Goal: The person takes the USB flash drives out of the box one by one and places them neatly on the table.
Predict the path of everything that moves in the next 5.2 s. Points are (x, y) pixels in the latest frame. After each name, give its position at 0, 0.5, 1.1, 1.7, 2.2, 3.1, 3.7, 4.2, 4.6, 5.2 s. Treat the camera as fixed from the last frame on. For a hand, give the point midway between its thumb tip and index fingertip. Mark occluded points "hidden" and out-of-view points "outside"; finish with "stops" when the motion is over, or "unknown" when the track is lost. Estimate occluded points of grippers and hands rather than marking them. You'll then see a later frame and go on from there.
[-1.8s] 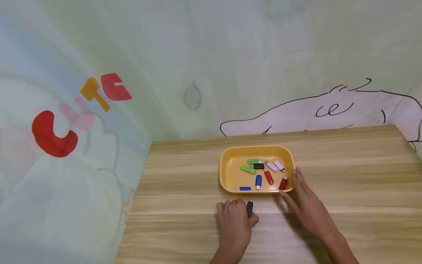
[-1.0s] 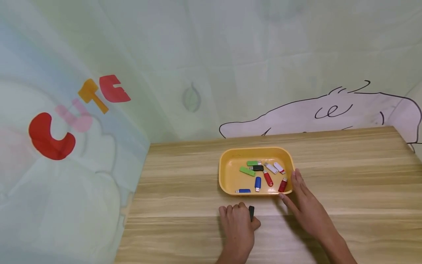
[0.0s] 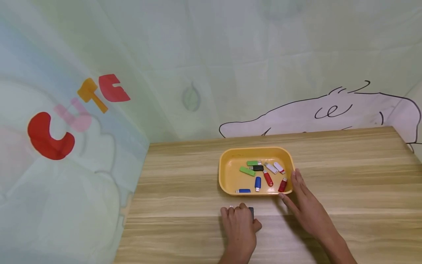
left hand: (241, 217) (242, 215) (243, 211) (239, 201) (236, 192) (234, 186) (236, 185) (237, 187) stops

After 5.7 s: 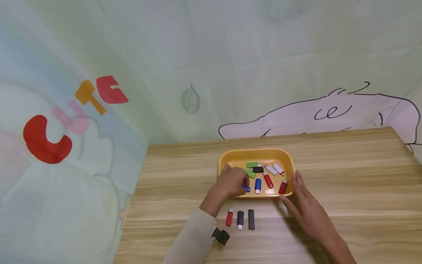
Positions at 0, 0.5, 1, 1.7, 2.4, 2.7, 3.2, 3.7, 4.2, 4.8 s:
left hand: (239, 188) (238, 187) (239, 186) (238, 182) (239, 182) (241, 180) (242, 179) (244, 181) (247, 184) (250, 188)

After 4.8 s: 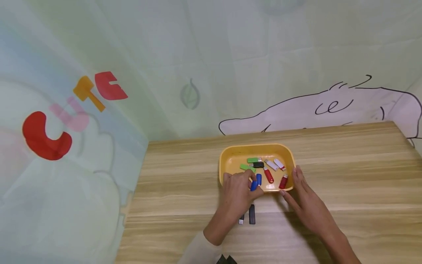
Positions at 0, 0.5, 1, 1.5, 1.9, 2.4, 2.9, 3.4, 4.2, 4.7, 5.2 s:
blue USB flash drive: (254, 186) (258, 193) (261, 198) (262, 203) (264, 207) (264, 210) (265, 210) (263, 212) (262, 214) stops
left hand: (251, 184) (254, 191) (254, 197) (257, 201) (259, 206) (260, 209) (259, 210) (258, 210) (256, 210) (256, 210) (255, 204)

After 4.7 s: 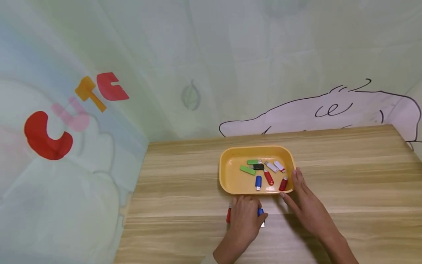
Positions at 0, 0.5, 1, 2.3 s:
left hand: (256, 212) (255, 206) (248, 190) (250, 181)

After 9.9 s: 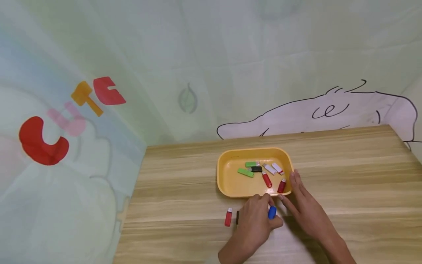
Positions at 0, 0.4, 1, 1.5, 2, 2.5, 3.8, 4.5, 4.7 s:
left hand: (268, 212) (269, 213) (267, 210) (265, 208) (264, 210) (263, 211) (263, 206) (251, 202) (248, 197)

